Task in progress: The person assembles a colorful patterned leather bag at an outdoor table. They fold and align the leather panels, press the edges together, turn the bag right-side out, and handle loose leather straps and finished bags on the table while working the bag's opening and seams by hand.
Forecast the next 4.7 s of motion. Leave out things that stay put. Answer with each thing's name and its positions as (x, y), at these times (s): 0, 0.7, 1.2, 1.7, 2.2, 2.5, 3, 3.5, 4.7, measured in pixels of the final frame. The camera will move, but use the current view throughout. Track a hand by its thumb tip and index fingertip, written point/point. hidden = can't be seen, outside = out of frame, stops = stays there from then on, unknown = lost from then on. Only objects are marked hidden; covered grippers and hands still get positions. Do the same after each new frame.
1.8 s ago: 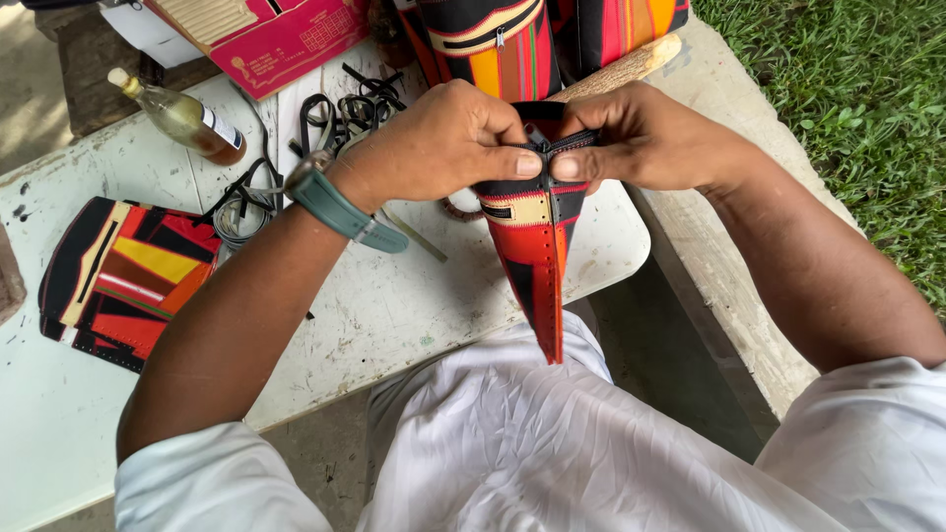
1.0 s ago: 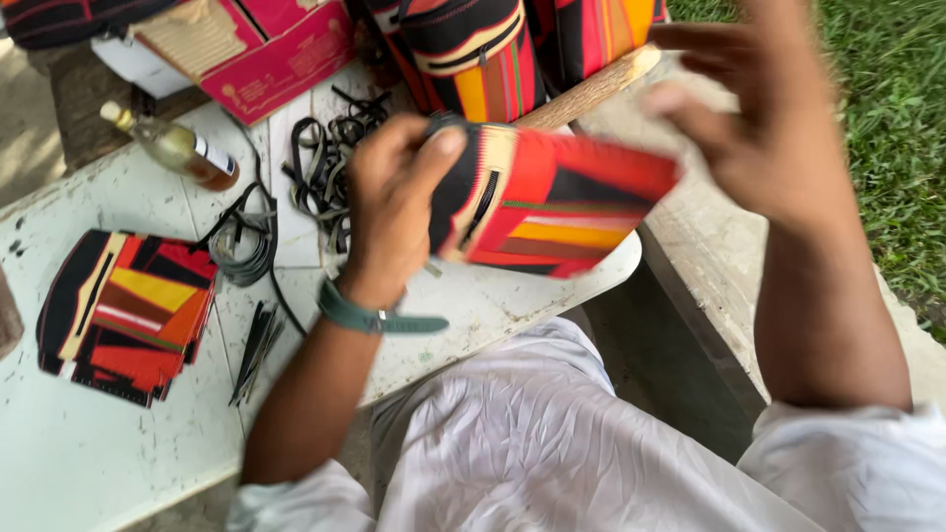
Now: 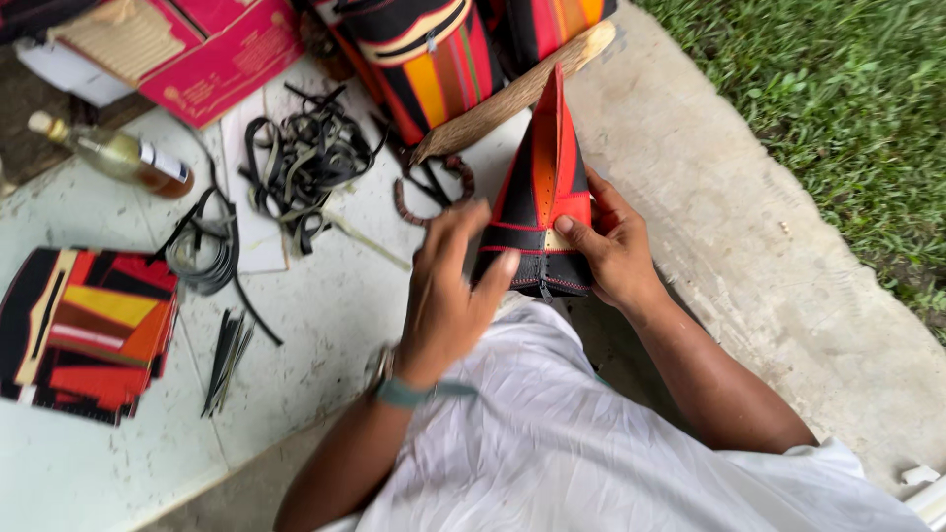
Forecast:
unfinished red and black patchwork leather bag: (542, 199) (497, 208) (483, 212) (491, 213) (506, 211) (532, 223) (530, 222) (540, 217) (534, 209)
left hand: (505, 265)/(475, 217) (486, 213)/(487, 198) (472, 246)/(459, 185) (484, 248)/(461, 193) (504, 210)/(477, 154) (525, 219)/(497, 156) (515, 189)/(517, 194) (559, 240)/(554, 166) (529, 155)/(524, 163)
right hand: (559, 220)/(573, 164) (503, 225)/(520, 165) (506, 236)/(517, 180) (534, 280)/(503, 270) (532, 336)/(506, 317) (581, 203)/(580, 187) (544, 202)/(548, 202) (542, 209)/(546, 196) (536, 207)/(543, 165)

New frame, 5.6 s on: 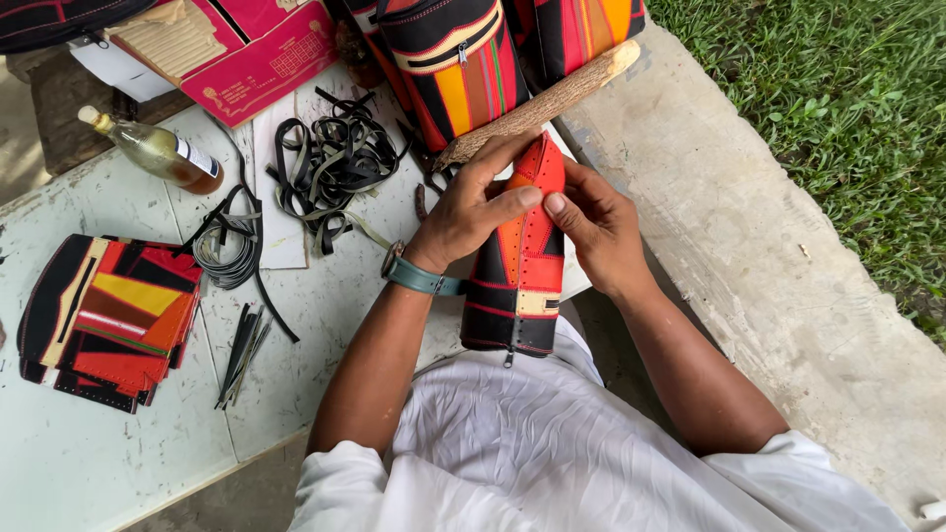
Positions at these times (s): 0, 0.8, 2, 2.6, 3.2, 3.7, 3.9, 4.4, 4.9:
unfinished red and black patchwork leather bag: (520, 248) (505, 269) (507, 247) (547, 256) (574, 264) (545, 240) (546, 220) (547, 242) (567, 261)
left hand: (531, 193)/(537, 133) (481, 177)/(494, 137) (426, 185)/(414, 152) (504, 234)/(455, 129) (482, 170)/(500, 154) (546, 241)/(461, 132) (544, 225)/(443, 131) (518, 203)/(485, 184) (468, 189)/(478, 184)
right hand: (552, 199)/(546, 159) (509, 204)/(506, 174) (549, 276)/(537, 249) (543, 199)/(470, 123) (573, 202)/(515, 161) (536, 201)/(467, 132) (523, 203)/(502, 159) (535, 184)/(501, 166) (551, 208)/(516, 194)

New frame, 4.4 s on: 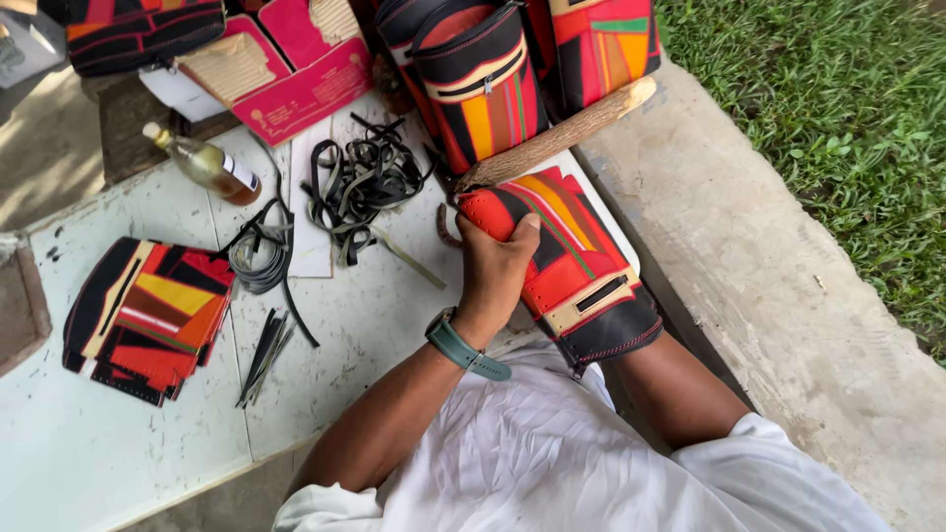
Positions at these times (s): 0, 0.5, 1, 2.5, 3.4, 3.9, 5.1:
unfinished red and black patchwork leather bag: (562, 263) (582, 282) (588, 293) (578, 283) (589, 281) (525, 282) (529, 249)
left hand: (535, 223)/(504, 205) (488, 208)/(497, 204) (484, 215)/(496, 216) (489, 190)/(503, 190) (512, 239)/(505, 220) (478, 205)/(451, 209) (532, 167)/(553, 133)
right hand: (552, 207)/(521, 189) (568, 231)/(534, 217) (562, 240)/(530, 223) (548, 224)/(522, 198) (553, 222)/(531, 195) (625, 282)/(599, 259) (520, 281)/(524, 199)

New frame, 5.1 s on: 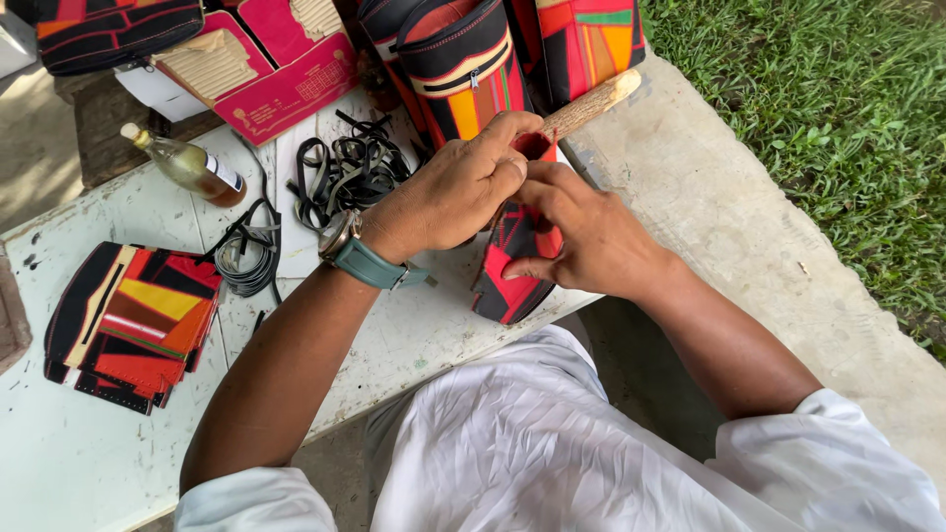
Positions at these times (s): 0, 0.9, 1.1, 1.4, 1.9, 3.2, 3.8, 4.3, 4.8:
unfinished red and black patchwork leather bag: (520, 244) (535, 218) (546, 246) (541, 251) (540, 252) (546, 246) (544, 242) stops
left hand: (521, 161)/(541, 126) (538, 256)/(520, 231) (526, 202)/(500, 199) (531, 206)/(543, 199) (533, 196)/(539, 197) (555, 188)/(550, 186) (562, 202)/(555, 200) (554, 206)/(545, 204) (554, 192)/(545, 198)
right hand: (512, 276)/(514, 194) (584, 254)/(566, 197) (588, 211)/(600, 198) (583, 212)/(572, 212) (591, 196)/(582, 192) (584, 198)/(579, 191) (584, 207)/(586, 206) (582, 213)/(587, 208) (578, 216)/(588, 194)

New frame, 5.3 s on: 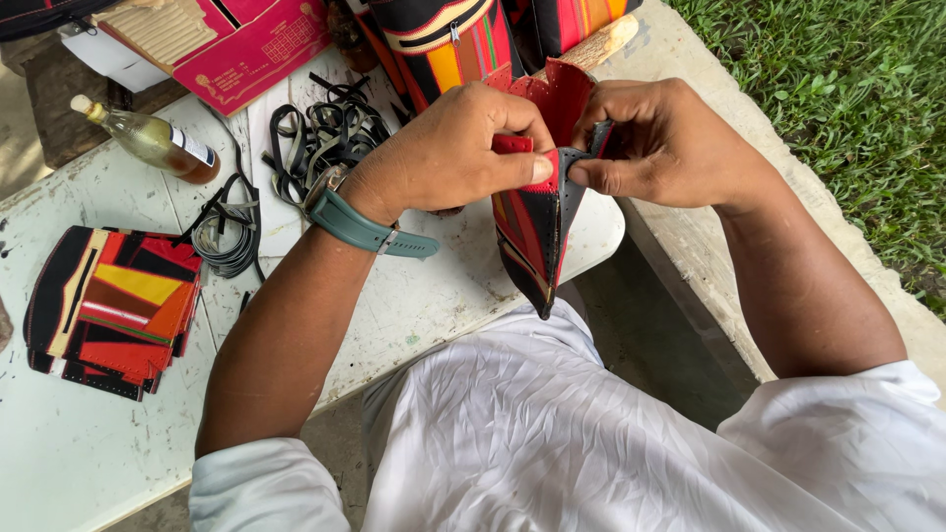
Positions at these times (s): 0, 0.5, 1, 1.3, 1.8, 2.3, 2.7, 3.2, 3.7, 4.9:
unfinished red and black patchwork leather bag: (540, 199) (533, 193) (535, 188) (534, 188) (531, 137) (548, 169) (541, 185) (513, 191) (488, 214) (472, 279)
left hand: (549, 171)/(544, 163) (542, 169)/(534, 158) (540, 159)/(536, 136) (534, 157)/(531, 138) (425, 142)/(421, 129) (547, 235)/(557, 219) (531, 204)/(489, 147) (499, 194)/(493, 161) (496, 224)/(442, 97) (455, 237)/(474, 209)
right hand: (577, 179)/(583, 158) (567, 156)/(570, 152) (569, 180)/(572, 122) (565, 175)/(570, 117) (707, 122)/(780, 70) (556, 216)/(584, 147) (560, 224)/(571, 168) (522, 229)/(530, 180) (527, 249)/(526, 202) (528, 235)/(512, 232)

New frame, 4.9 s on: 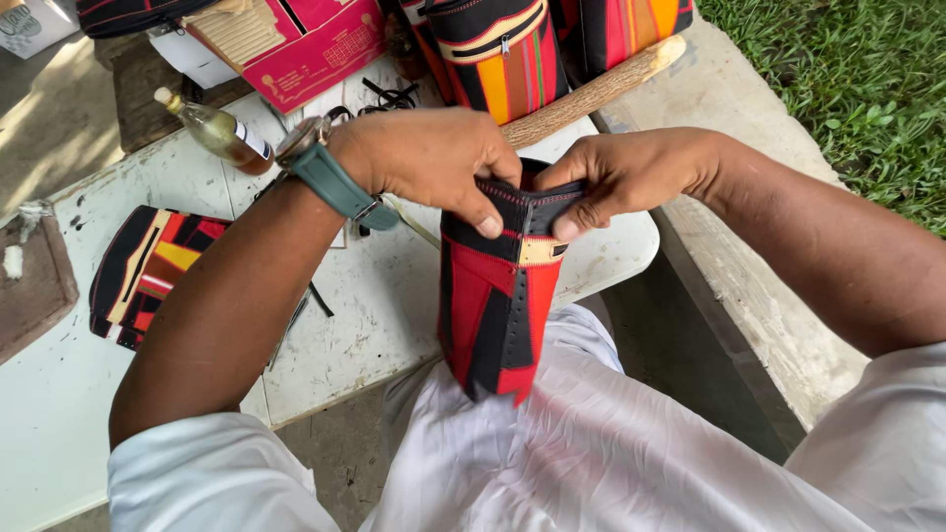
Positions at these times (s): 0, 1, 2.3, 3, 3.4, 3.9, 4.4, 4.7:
unfinished red and black patchwork leather bag: (503, 281) (528, 304) (522, 304) (625, 146) (691, 90) (601, 162) (608, 175) (617, 176)
left hand: (490, 238)/(510, 213) (527, 240)/(527, 236) (526, 237)/(494, 221) (620, 59)/(612, 85) (631, 77)/(658, 81) (593, 234)/(596, 224) (588, 206)/(532, 160) (610, 218)/(582, 191)
right hand: (561, 243)/(545, 239) (565, 247)/(571, 256) (543, 231)/(543, 240) (862, 61)/(902, 2) (703, 200)/(699, 160) (615, 209)/(619, 219) (625, 226)/(641, 183) (634, 203)/(627, 214)

